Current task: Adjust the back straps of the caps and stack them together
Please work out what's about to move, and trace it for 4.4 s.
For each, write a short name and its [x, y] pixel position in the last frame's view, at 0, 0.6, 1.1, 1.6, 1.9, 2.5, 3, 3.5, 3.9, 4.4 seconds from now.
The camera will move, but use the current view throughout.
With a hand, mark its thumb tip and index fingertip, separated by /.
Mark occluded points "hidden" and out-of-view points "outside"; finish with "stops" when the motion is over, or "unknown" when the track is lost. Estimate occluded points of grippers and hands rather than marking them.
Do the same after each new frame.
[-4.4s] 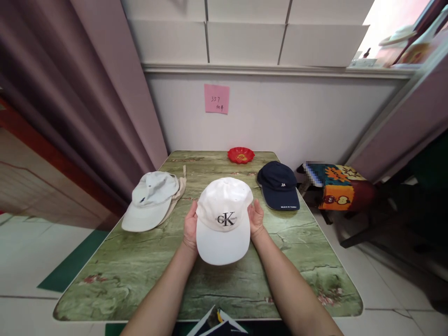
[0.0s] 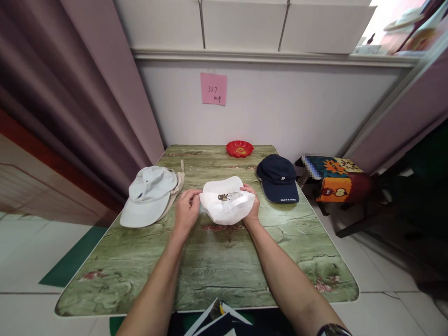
white cap with black CK logo: [227, 202] [218, 200] [217, 198] [222, 198] stops
left hand: [198, 195]/[203, 194] [210, 212]/[214, 204] [211, 216]/[214, 215] [212, 203]/[211, 198] [215, 206]/[210, 201] [208, 203]/[207, 199] [216, 207]/[213, 198] [217, 209]/[217, 204] [216, 208]/[214, 205] [211, 205]/[212, 206]

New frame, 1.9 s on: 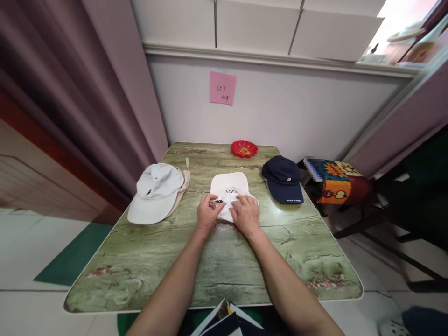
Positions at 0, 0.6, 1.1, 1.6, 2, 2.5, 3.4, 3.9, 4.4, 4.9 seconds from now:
left hand: [224, 204]/[218, 199] [217, 201]/[216, 197] [225, 205]/[222, 196] [227, 207]/[227, 202] [225, 206]/[223, 203] stops
right hand: [231, 209]/[230, 206] [236, 204]/[236, 203] [255, 194]/[255, 196] [233, 202]/[232, 206] [231, 203]/[230, 206] [231, 205]/[230, 208] stops

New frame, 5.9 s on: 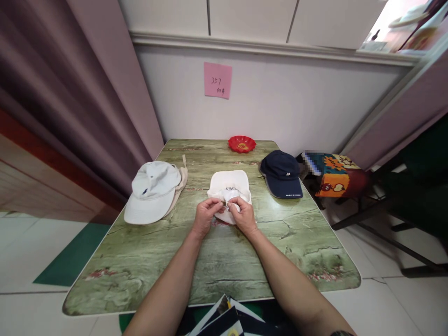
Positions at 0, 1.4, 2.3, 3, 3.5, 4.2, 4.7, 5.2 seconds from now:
left hand: [223, 204]/[222, 203] [223, 205]/[222, 203] [215, 199]/[214, 200] [220, 203]/[219, 201] [221, 204]/[220, 203] [225, 206]/[224, 206] [224, 204]/[220, 194] [225, 205]/[224, 200]
right hand: [230, 204]/[228, 205] [231, 203]/[228, 204] [249, 196]/[249, 192] [232, 203]/[232, 205] [225, 206]/[227, 197] [228, 205]/[227, 204] stops

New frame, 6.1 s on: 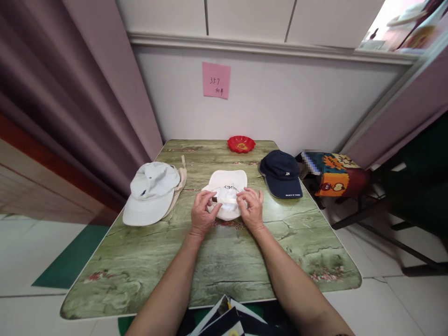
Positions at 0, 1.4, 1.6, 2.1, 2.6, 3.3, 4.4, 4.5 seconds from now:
left hand: [220, 204]/[216, 194] [221, 203]/[214, 197] [221, 202]/[213, 197] [220, 203]/[217, 199] [221, 205]/[215, 207] [220, 202]/[216, 204] [224, 208]/[227, 199] [216, 204]/[220, 201]
right hand: [239, 199]/[238, 203] [230, 203]/[229, 205] [230, 204]/[228, 205] [230, 204]/[227, 203] [228, 205]/[225, 205] [230, 204]/[228, 204] [227, 207]/[227, 205] [232, 204]/[232, 204]

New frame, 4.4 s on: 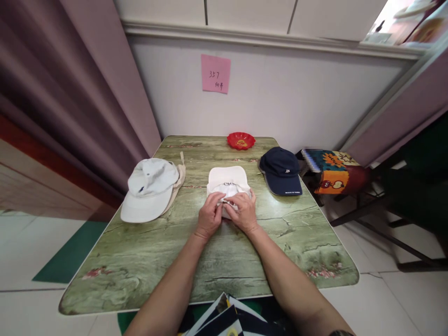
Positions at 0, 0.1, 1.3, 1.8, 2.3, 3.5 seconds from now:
white cap with black CK logo: [228, 190] [226, 192] [223, 193] [223, 193] [224, 181] [222, 176]
left hand: [223, 205]/[225, 196] [215, 201]/[219, 199] [214, 199]/[213, 205] [220, 205]/[217, 206] [217, 190]/[214, 191] [215, 186]/[214, 186]
right hand: [226, 204]/[225, 202] [231, 202]/[231, 202] [235, 198]/[235, 205] [228, 202]/[230, 206] [231, 189]/[232, 193] [227, 186]/[228, 187]

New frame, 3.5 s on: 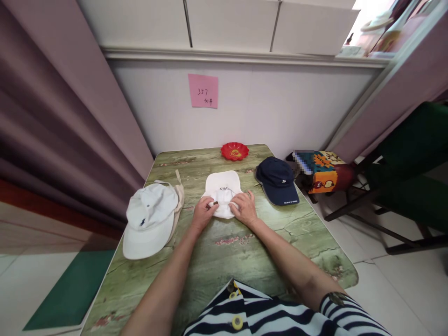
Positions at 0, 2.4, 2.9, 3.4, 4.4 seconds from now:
white cap with black CK logo: [223, 194] [212, 221] [207, 222] [226, 214] [229, 234]
right hand: [230, 204]/[231, 205] [240, 194]/[221, 194] [234, 199]/[222, 201] [245, 202]/[237, 200] [260, 197]/[253, 199]

